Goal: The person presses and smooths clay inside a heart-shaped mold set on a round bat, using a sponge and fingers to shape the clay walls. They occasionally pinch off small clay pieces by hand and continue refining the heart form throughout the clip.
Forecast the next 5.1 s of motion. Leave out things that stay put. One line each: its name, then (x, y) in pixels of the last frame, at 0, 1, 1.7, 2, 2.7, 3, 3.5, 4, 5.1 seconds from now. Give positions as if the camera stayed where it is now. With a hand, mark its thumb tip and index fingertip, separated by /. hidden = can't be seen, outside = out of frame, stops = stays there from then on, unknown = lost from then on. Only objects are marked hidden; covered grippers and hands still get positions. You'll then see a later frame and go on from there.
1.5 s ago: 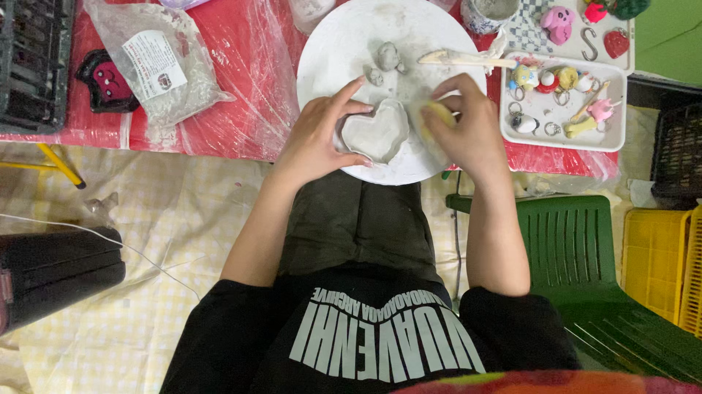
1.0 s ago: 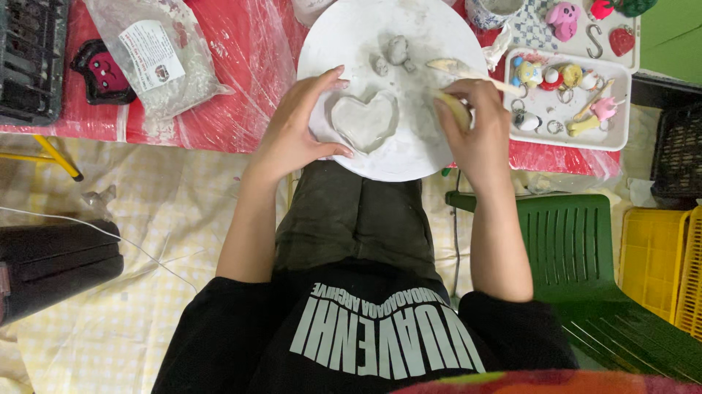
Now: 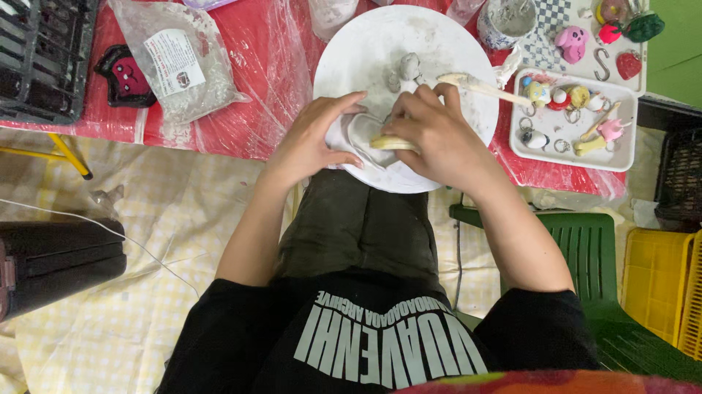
yellow round sponge: (392, 143) (380, 116) (377, 106) (391, 110) (468, 91) (432, 100) hidden hidden hidden
heart-shaped clay dish: (371, 138) (432, 145) stops
left hand: (361, 169)/(363, 94) (372, 162)/(348, 81) (375, 165)/(354, 83) (378, 169)/(358, 88) (424, 192)/(402, 126) (420, 176)/(398, 122) (406, 170)/(380, 122) stops
right hand: (400, 157)/(384, 137) (393, 126)/(371, 118) (393, 111)/(383, 110) (407, 105)/(393, 114) (472, 102)/(457, 95) (444, 115)/(431, 119) (438, 126)/(431, 132) (434, 127)/(430, 132) (426, 131)/(423, 134)

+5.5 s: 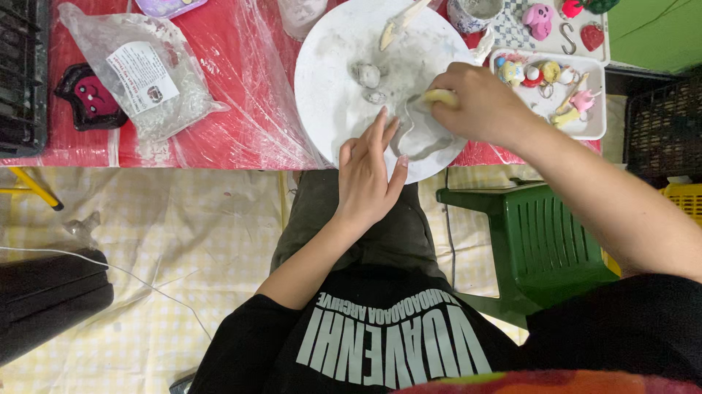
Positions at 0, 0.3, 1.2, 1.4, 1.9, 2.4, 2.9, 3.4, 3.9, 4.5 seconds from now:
yellow round sponge: (439, 98) (439, 109) (517, 126) (438, 169) (460, 153) (437, 170) (395, 183) (379, 180) (392, 176) (398, 176)
left hand: (403, 158)/(380, 111) (406, 160)/(383, 111) (390, 156)/(359, 110) (393, 164)/(370, 121) (387, 166)/(366, 125) (347, 129)/(322, 88) (335, 110)/(322, 68) (330, 99)/(324, 60) (335, 99)/(325, 56) (333, 123)/(348, 115)
right hand: (433, 109)/(429, 100) (435, 122)/(430, 112) (504, 129)/(508, 117) (436, 185)/(432, 157) (466, 168)/(459, 151) (442, 179)/(427, 166) (410, 192)/(395, 184) (389, 195)/(377, 183) (394, 189)/(390, 170) (398, 190)/(394, 175)

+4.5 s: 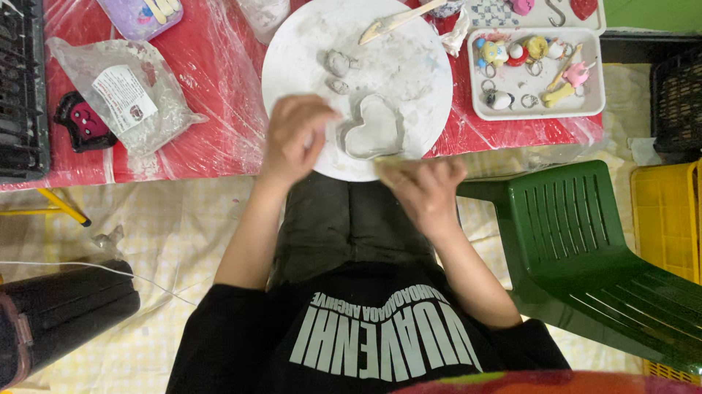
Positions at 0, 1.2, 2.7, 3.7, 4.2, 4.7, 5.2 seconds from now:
yellow round sponge: (393, 170) (413, 155) (453, 139) (431, 91) stops
heart-shaped clay dish: (372, 128) (394, 116) (385, 121) (382, 121) stops
left hand: (323, 123)/(334, 113) (368, 168)/(378, 125) (366, 170)/(377, 129) (376, 166)/(376, 133) stops
right hand: (395, 184)/(387, 170) (406, 171)/(399, 161) (453, 147)/(441, 131) (395, 164)/(396, 159) (398, 168)/(396, 154) (397, 168)/(392, 154) (387, 168)/(387, 154)

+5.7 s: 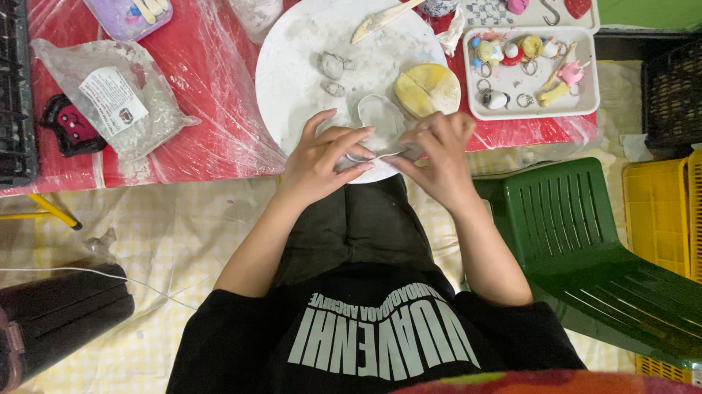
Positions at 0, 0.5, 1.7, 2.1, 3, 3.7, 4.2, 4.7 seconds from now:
yellow round sponge: (428, 90) (418, 120) (387, 193) (374, 185) (455, 161) (436, 110) stops
heart-shaped clay dish: (376, 125) (339, 130) (349, 127) (354, 128) (353, 127) (356, 130) stops
left hand: (371, 168)/(369, 127) (319, 156)/(305, 116) (345, 155)/(350, 120) (354, 162)/(354, 118) (362, 169)/(362, 127) (366, 184)/(354, 113) (368, 187)/(349, 108) (362, 168)/(350, 108)
right hand: (388, 164)/(401, 141) (410, 143)/(430, 98) (383, 197)/(384, 193) (378, 192)/(371, 182) (448, 151)/(460, 153) (368, 174)/(367, 161) (370, 174)/(370, 161) (384, 183)/(378, 167)

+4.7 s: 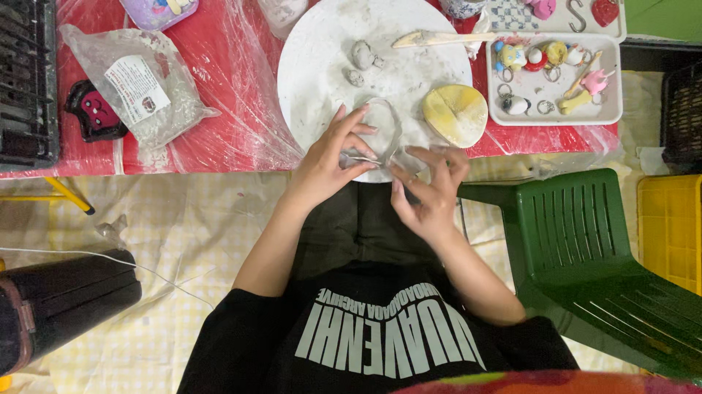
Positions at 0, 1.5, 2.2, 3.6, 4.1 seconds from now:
heart-shaped clay dish: (371, 131) (373, 130) (378, 133) (393, 131) (386, 131)
left hand: (375, 168)/(366, 106) (373, 167)/(365, 106) (391, 166)/(363, 97) (420, 155)/(382, 112) (410, 162)/(372, 105)
right hand: (395, 183)/(391, 167) (387, 187)/(390, 160) (397, 174)/(398, 146) (417, 171)/(451, 131) (422, 173)/(445, 155)

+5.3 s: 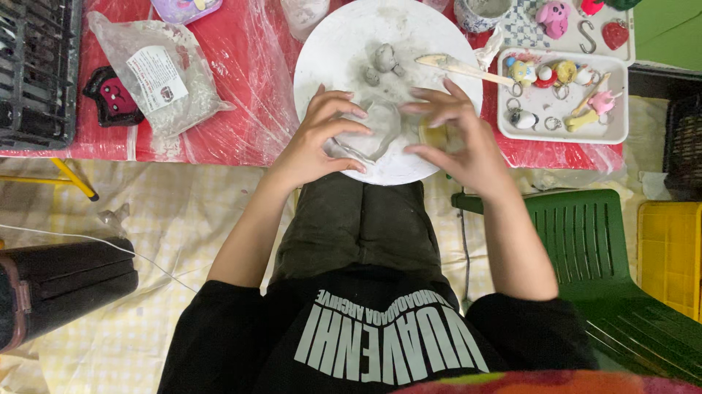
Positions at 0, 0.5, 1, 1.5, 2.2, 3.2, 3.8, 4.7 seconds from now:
left hand: (363, 176)/(369, 136) (367, 170)/(352, 103) (367, 164)/(351, 105) (363, 161)/(353, 101) (358, 133)/(354, 87) (353, 130)/(351, 92) (348, 133)/(356, 91) (353, 107)/(356, 80)
right hand: (407, 155)/(432, 125) (404, 172)/(419, 159) (423, 131)/(419, 114) (434, 133)/(417, 105) (404, 139)/(391, 99) (394, 159)/(395, 124) (389, 161)/(392, 127) (455, 119)/(447, 104)

